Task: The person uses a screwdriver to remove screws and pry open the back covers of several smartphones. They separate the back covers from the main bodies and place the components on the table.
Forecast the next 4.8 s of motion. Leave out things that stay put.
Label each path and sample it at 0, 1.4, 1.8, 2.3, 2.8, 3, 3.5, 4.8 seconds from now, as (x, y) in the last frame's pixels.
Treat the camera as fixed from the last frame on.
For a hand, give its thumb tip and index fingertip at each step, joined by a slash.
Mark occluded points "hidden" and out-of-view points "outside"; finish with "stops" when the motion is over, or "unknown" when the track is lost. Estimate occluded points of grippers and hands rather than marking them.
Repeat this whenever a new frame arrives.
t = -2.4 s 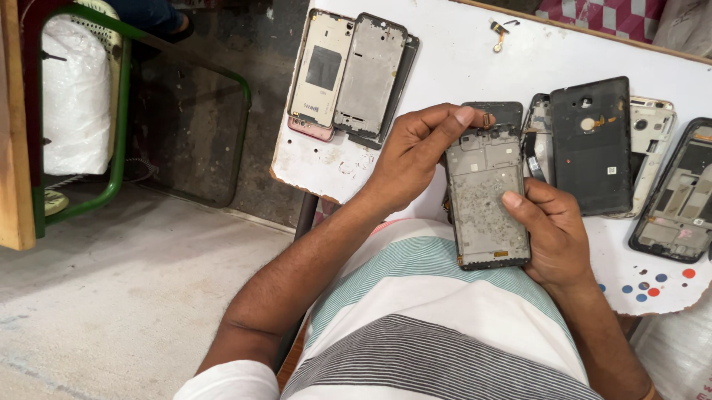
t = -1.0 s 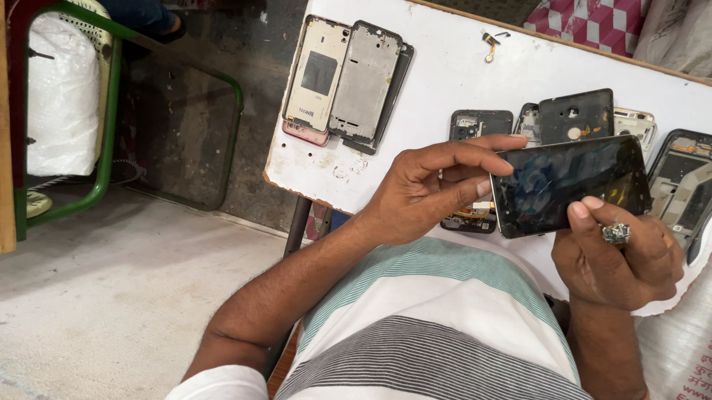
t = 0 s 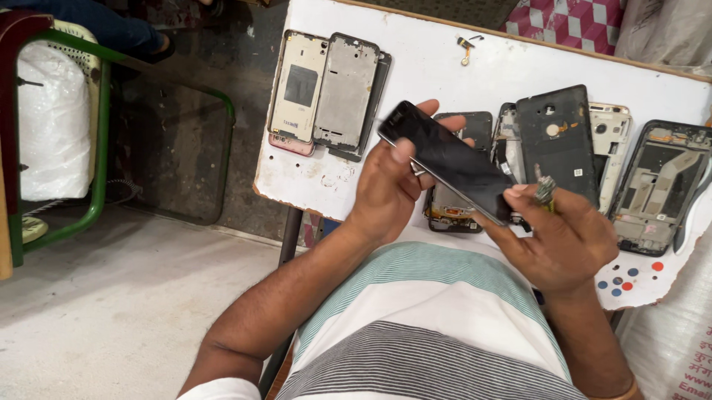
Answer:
phone display with grey metal backing: (451, 162) (465, 138) (497, 118) (521, 111) (521, 112) (513, 117) (518, 113) (495, 126)
yellow and black screwdriver: (545, 194) hidden (525, 215) (529, 211) (533, 208) (535, 207) hidden hidden
left hand: (410, 146)/(435, 104) (432, 144)/(429, 122) (452, 174)/(466, 150) (465, 191)/(464, 181) (466, 192)/(464, 189) (464, 195)/(461, 192) (462, 195)/(458, 188) (474, 213)/(461, 184)
right hand: (486, 217)/(513, 198) (521, 194)/(514, 213) (530, 187)/(515, 187) (523, 191)/(512, 203) (518, 192)/(508, 188) (517, 196)/(507, 193) (532, 194)/(521, 208) (534, 197)/(516, 202)

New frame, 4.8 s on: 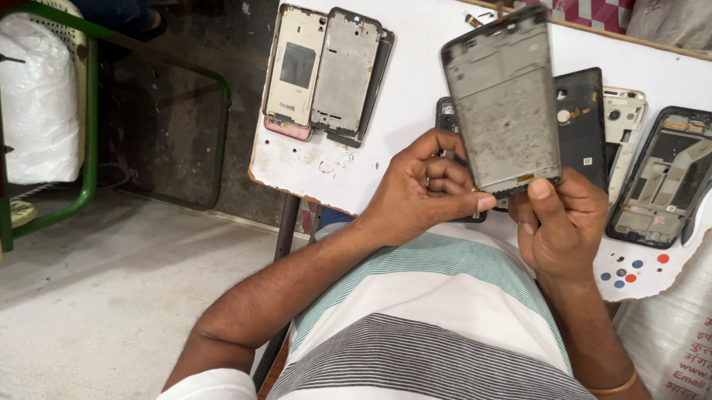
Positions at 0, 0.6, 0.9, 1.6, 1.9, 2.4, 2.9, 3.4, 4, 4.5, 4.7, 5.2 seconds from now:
phone display with grey metal backing: (504, 108) (496, 106) (512, 107) (482, 116) (497, 108) (494, 109) (485, 106) (446, 95) (478, 109) (482, 109) (378, 73) (398, 112)
yellow and black screwdriver: hidden (532, 212) (539, 211) (523, 198) (530, 187) (525, 193) (544, 205) (563, 217) (616, 242) (572, 187) (555, 172) (483, 198)
left hand: (479, 200)/(467, 169) (481, 202)/(471, 150) (468, 199)/(473, 145) (470, 198)/(458, 158) (474, 201)/(473, 156) (457, 151)/(472, 160) (452, 139)/(466, 143) (416, 124)/(431, 129) (444, 143)/(457, 142) (440, 142)/(453, 141) (351, 91)/(363, 82) (375, 136)/(372, 108)
right hand: (542, 184)/(523, 189) (535, 175)/(520, 186) (547, 178)/(531, 185) (507, 188)/(505, 191) (509, 180)/(515, 176) (502, 186)/(507, 170) (488, 181)/(485, 176) (517, 264)/(556, 176) (587, 236)/(590, 205) (541, 176)/(563, 175) (509, 177)/(546, 133) (485, 208)/(470, 163)

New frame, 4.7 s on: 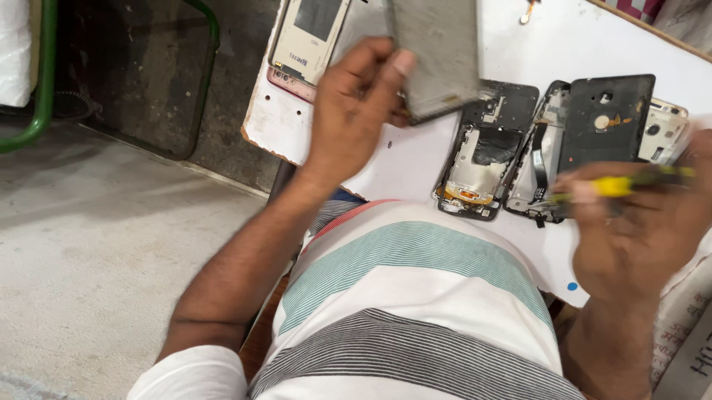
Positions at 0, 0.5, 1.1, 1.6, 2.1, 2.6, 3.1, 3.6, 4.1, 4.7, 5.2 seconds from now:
phone display with grey metal backing: (436, 47) (437, 95) (441, 117) (459, 100) (452, 94) stops
yellow and black screwdriver: (612, 186) (508, 199) (537, 196) (532, 122) (438, 128) (436, 126) (428, 124) (426, 126) (436, 119) (434, 129) (435, 123)
left hand: (404, 61)/(414, 55) (410, 117)/(407, 85) (409, 196)/(407, 118) (418, 171)/(408, 133) (413, 167)/(404, 138) (414, 168)/(404, 138) (414, 169)/(403, 141) (412, 166)/(401, 139) (413, 164)/(394, 137) (416, 165)/(410, 117) (415, 168)/(410, 119)
right hand: (559, 183)/(610, 143) (507, 210)/(502, 161) (526, 195)/(536, 151) (517, 123)/(530, 107) (431, 128)/(455, 99) (429, 129)/(456, 96) (426, 131)/(443, 85) (421, 137)/(447, 105) (429, 132)/(460, 106) (428, 133)/(456, 117) (418, 135)/(462, 114)

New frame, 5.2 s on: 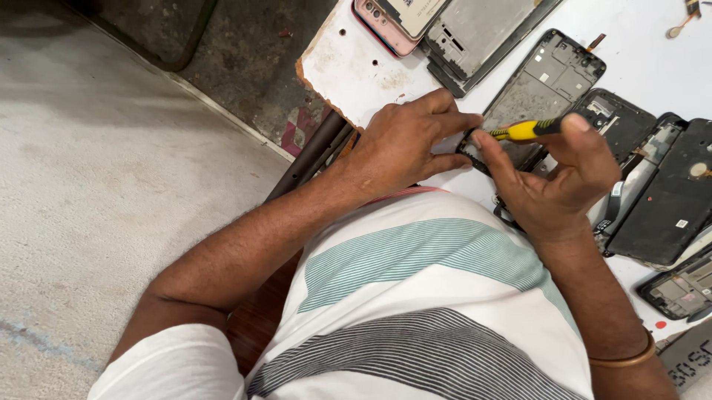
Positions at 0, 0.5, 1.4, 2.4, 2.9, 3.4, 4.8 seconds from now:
phone display with grey metal backing: (532, 102) (530, 102) (535, 100) (551, 84) (557, 75) (553, 77) (545, 81)
yellow and black screwdriver: (521, 131) (498, 143) (527, 118) (553, 103) (555, 98) (559, 93) (540, 97)
left hand: (466, 171)/(476, 119) (465, 170)/(477, 123) (469, 165)/(483, 112) (488, 153)/(492, 104) (490, 148)/(487, 107) (483, 149)/(486, 108) (481, 147)/(481, 111)
right hand: (486, 139)/(570, 131) (480, 146)/(530, 138) (494, 134)/(580, 94) (518, 121)/(620, 82) (521, 118)/(622, 83) (519, 118)/(626, 81) (501, 115)/(599, 81)

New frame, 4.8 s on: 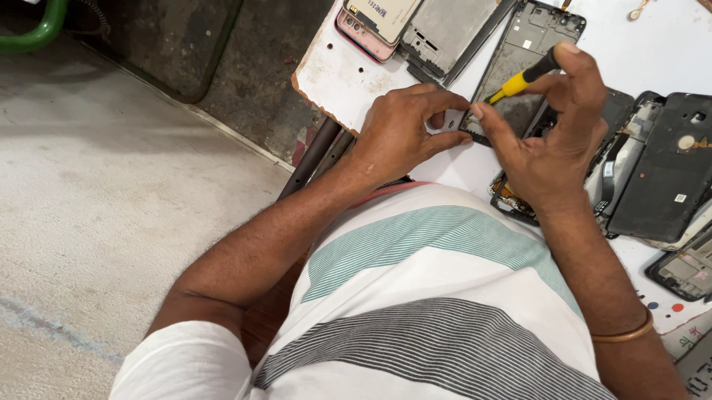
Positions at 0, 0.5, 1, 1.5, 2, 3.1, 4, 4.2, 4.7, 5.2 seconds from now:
phone display with grey metal backing: (523, 71) (522, 70) (522, 72) (520, 73) (520, 74) (520, 73) (523, 90) stops
yellow and black screwdriver: (513, 86) (519, 84) (516, 87) (508, 90) (506, 92) (524, 84) (594, 92) (595, 98) (611, 145) (563, 156)
left hand: (469, 141)/(466, 106) (467, 142)/(462, 108) (467, 144)/(463, 108) (467, 147)/(463, 111) (466, 146)/(463, 110) (466, 145)/(465, 108) (487, 165)/(494, 136) (493, 158)/(498, 144) (501, 175)/(495, 166) (508, 187)/(500, 177)
right hand: (482, 107)/(561, 64) (486, 107)/(575, 45) (484, 104)/(565, 55) (482, 108)/(556, 58) (484, 111)/(551, 58) (493, 107)/(583, 52) (559, 107)/(662, 55) (558, 114)/(662, 61) (594, 161)/(654, 120) (530, 185)/(530, 169)

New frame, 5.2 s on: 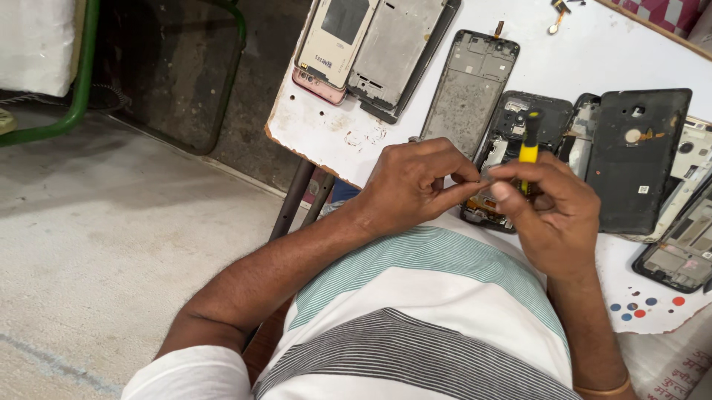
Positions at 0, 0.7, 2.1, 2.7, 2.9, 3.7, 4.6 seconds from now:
yellow and black screwdriver: (527, 154) (527, 149) (549, 159) (559, 145) (561, 139) (588, 153) (593, 186)
left hand: (479, 191)/(471, 182) (479, 197)/(482, 185) (479, 187)/(487, 193) (472, 173)/(481, 182) (448, 152)/(448, 172) (434, 180)/(433, 177) (467, 181)/(466, 182)
right hand: (500, 187)/(498, 171) (497, 187)/(495, 181) (502, 193)/(509, 175) (540, 176)/(534, 176) (560, 172)/(548, 175) (570, 183)/(562, 191) (547, 215)/(558, 213)

